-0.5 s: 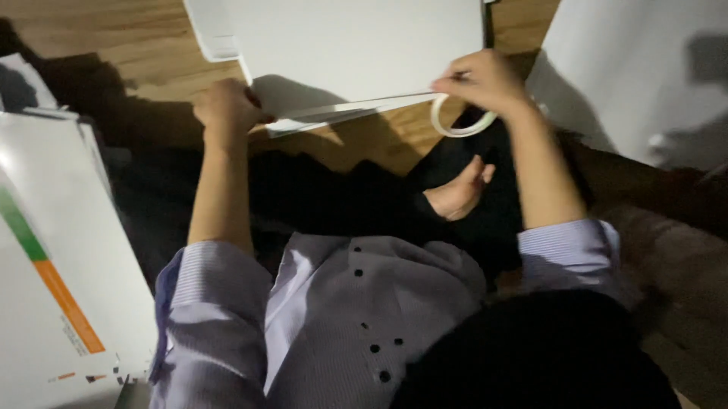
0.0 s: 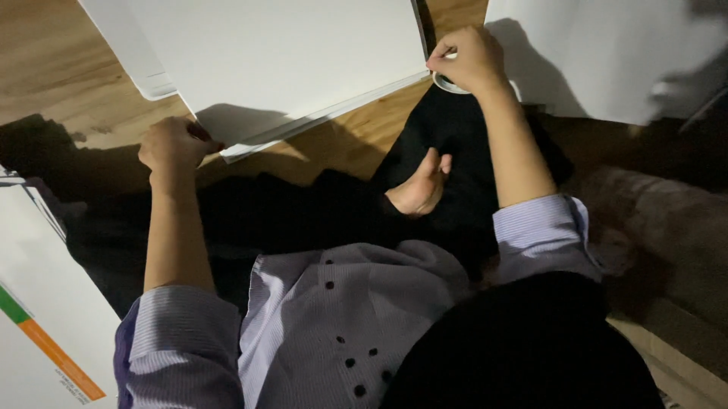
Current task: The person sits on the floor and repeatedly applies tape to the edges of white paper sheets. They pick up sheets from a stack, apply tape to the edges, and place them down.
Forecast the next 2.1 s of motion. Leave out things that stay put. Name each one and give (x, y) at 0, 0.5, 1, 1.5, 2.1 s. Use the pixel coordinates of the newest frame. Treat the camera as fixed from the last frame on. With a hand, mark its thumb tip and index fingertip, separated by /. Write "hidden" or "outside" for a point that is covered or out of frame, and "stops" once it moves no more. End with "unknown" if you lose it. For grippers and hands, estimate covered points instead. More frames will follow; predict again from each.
left hand: (225, 149)/(209, 143) (226, 151)/(205, 141) (225, 150)/(207, 142) (210, 138)/(179, 88) (276, 152)/(204, 137)

